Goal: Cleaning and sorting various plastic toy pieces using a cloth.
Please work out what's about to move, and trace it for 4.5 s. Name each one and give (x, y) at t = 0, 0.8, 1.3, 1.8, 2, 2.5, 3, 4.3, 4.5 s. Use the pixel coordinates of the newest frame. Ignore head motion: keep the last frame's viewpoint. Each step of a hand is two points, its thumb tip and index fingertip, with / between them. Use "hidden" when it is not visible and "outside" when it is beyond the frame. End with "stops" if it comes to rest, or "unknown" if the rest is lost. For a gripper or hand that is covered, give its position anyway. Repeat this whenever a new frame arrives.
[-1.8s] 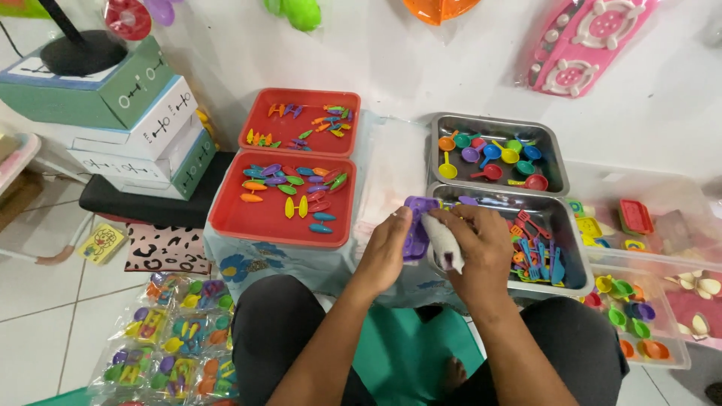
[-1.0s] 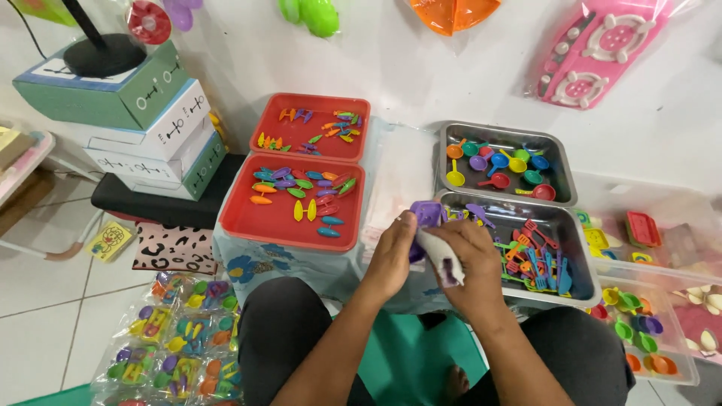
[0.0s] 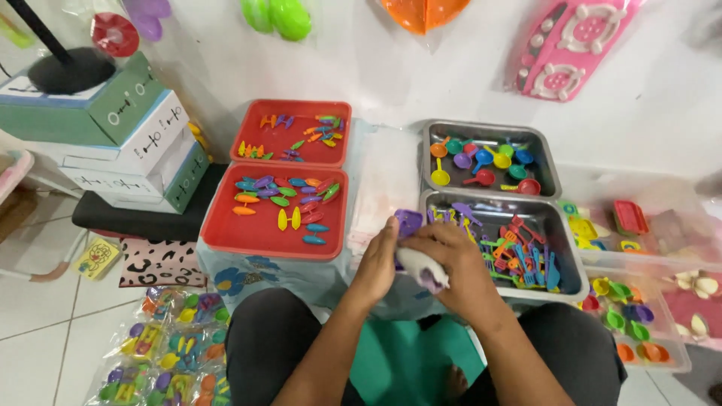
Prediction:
purple toy stove: (407, 229) (407, 233) (406, 231) (420, 227) (430, 227) (413, 239) (413, 239) (394, 229) (394, 229)
grey and purple cloth: (422, 268) (425, 259) (419, 267) (446, 257) (460, 237) (453, 247) (437, 247) (413, 267) (419, 260)
left hand: (391, 223)/(404, 220) (387, 221)/(406, 203) (389, 220)/(409, 197) (412, 234)/(422, 198) (427, 243)/(431, 199) (398, 226)/(424, 209) (407, 223)/(429, 234) (383, 215)/(406, 201) (383, 214)/(409, 201)
right hand: (413, 256)/(403, 235) (414, 264)/(405, 234) (409, 269)/(402, 237) (420, 245)/(422, 234) (426, 236)/(435, 239) (441, 248)/(433, 221) (432, 243)/(427, 221) (395, 271)/(400, 238) (409, 256)/(405, 232)

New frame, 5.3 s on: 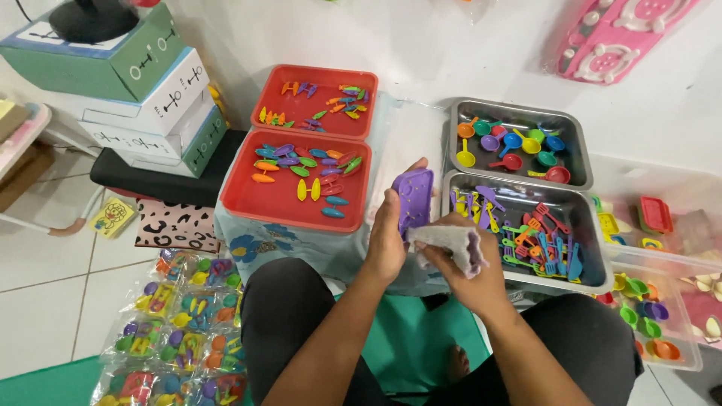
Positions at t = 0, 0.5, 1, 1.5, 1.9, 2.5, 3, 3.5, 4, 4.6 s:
purple toy stove: (413, 201) (418, 201) (428, 206) (417, 209) (422, 204) (418, 183) (415, 164) stops
grey and purple cloth: (449, 245) (442, 245) (457, 256) (468, 255) (447, 260) (492, 214) (524, 206) (399, 178) (404, 178) (401, 197)
green toy pot: (627, 315) (627, 315) (627, 315) (627, 315) (627, 315) (627, 315) (627, 315) (627, 315) (627, 315) (645, 287)
left hand: (391, 192)/(421, 165) (403, 204)/(427, 164) (411, 202)/(440, 169) (408, 200)/(436, 171) (410, 209)/(432, 167) (425, 195)/(424, 161) (489, 186)/(468, 148) (392, 166)/(414, 160) (395, 144)/(411, 160) (396, 179)/(401, 181)
right hand: (422, 251)/(420, 234) (414, 252)/(418, 230) (435, 246)/(440, 221) (442, 254)/(444, 228) (427, 259)/(430, 240) (463, 229)/(477, 200) (504, 226)/(516, 200) (552, 266)/(560, 223) (621, 322)/(631, 312) (625, 295)/(652, 284)

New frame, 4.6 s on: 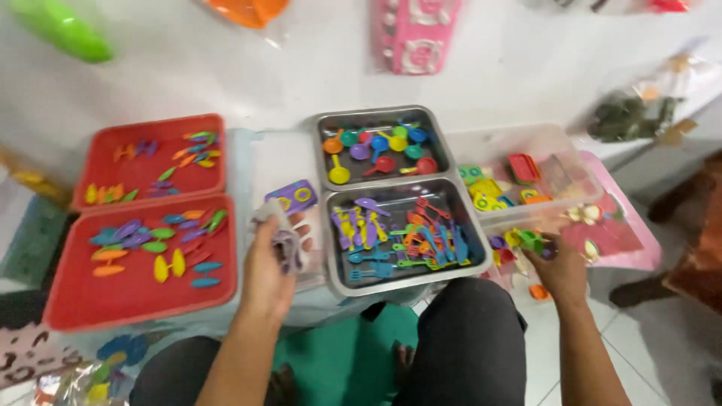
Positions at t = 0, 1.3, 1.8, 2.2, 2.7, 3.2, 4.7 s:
grey and purple cloth: (282, 235) (313, 232) (321, 227) (309, 230) (301, 227) (306, 229) (301, 221)
green toy pot: (535, 244) (325, 226) (347, 207) (337, 239) (330, 223) (333, 225) (317, 214)
left hand: (270, 219)/(278, 218) (281, 210)/(317, 202) (317, 227)/(320, 229) (300, 216)/(304, 222) (279, 210)/(278, 258) (288, 215)/(278, 253) (306, 222)/(316, 250)
right hand: (523, 254)/(542, 237) (324, 245)/(325, 202) (346, 222)/(349, 189) (362, 243)/(336, 221) (348, 232)/(339, 212) (341, 239)/(344, 208) (325, 230)/(325, 196)

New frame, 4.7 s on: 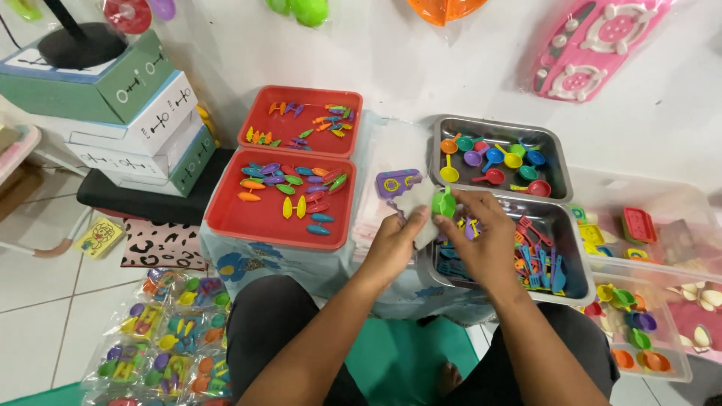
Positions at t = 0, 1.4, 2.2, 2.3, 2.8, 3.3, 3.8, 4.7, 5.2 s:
grey and purple cloth: (415, 209) (425, 219) (416, 207) (419, 211) (423, 212) (430, 219) (439, 205) (427, 196) (414, 201)
green toy pot: (443, 204) (444, 206) (431, 223) (439, 216) (443, 219) (450, 215) (456, 214) (444, 204) (440, 210)
left hand: (420, 211)/(421, 239) (429, 233)/(436, 217) (410, 214)/(431, 236) (417, 211)/(436, 230) (420, 210)/(436, 225) (437, 233)/(448, 218) (429, 226)/(436, 232) (428, 221)/(430, 230) (424, 217)/(418, 213)
right hand: (434, 223)/(445, 192) (439, 226)/(446, 193) (423, 241)/(429, 207) (429, 235)/(435, 204) (429, 248)/(439, 195) (435, 246)/(449, 202) (436, 237)/(469, 201) (445, 227)/(452, 222) (439, 226)/(449, 213)

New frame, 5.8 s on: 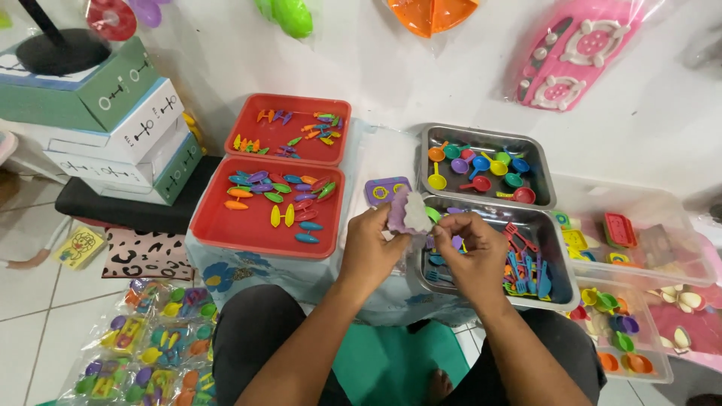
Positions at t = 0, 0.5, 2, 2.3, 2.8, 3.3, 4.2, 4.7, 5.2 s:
grey and purple cloth: (408, 213) (418, 218) (407, 207) (418, 226) (431, 226) (408, 216) (412, 226) (412, 223) (418, 230)
left hand: (410, 230)/(409, 220) (418, 237)/(411, 241) (417, 227)/(412, 227) (421, 236)/(415, 241) (428, 242)/(421, 252) (421, 231)/(407, 230) (411, 232)/(409, 212) (416, 229)/(406, 231) (421, 214)/(420, 221)
right hand: (431, 229)/(438, 225) (442, 225)/(445, 218) (433, 225)/(437, 206) (439, 222)/(440, 225) (449, 216)/(451, 233) (429, 230)/(427, 211) (432, 225)/(452, 221) (434, 222)/(447, 218) (441, 220)/(437, 211)

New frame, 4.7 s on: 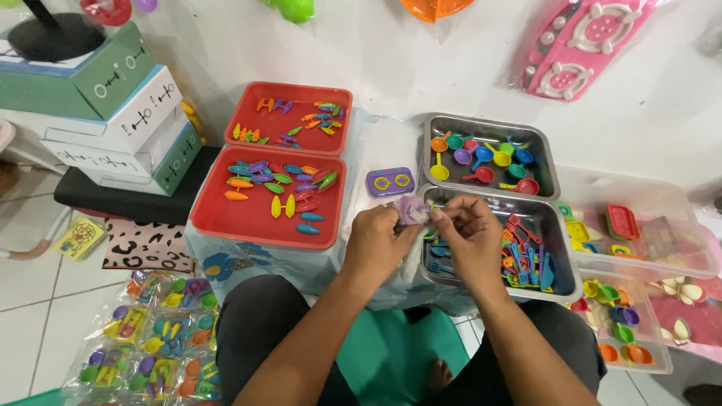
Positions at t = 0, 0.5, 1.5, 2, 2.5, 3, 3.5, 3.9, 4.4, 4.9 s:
purple toy stove: (390, 182) (390, 182) (390, 182) (390, 182) (390, 182) (374, 161) (384, 158) stops
grey and purple cloth: (412, 214) (418, 221) (378, 187) (316, 184) (320, 186) (326, 192) (337, 192) (361, 204) (366, 198) (381, 209)
green toy pot: (435, 210) (430, 204) (434, 188) (382, 174) (379, 171) (384, 158) (391, 153) stops
blue toy frying pan: (483, 155) (483, 155) (483, 155) (483, 155) (483, 155) (483, 155) (483, 155) (483, 155) (497, 142) (459, 184)
left hand: (415, 220)/(405, 223) (421, 205)/(420, 212) (378, 184)/(379, 190) (266, 155)/(292, 149) (269, 160)/(290, 151) (270, 170)/(299, 154) (341, 193)/(328, 173) (350, 186)/(355, 181) (368, 193)/(372, 194) (392, 209)/(379, 210)
right hand: (434, 213)/(447, 209) (441, 211)/(437, 202) (454, 190)/(452, 180) (396, 163)/(397, 163) (393, 195)/(380, 167) (385, 179)/(382, 142) (502, 155)/(502, 145) (476, 168)/(493, 177) (490, 161)/(497, 165) (463, 197)/(454, 196)

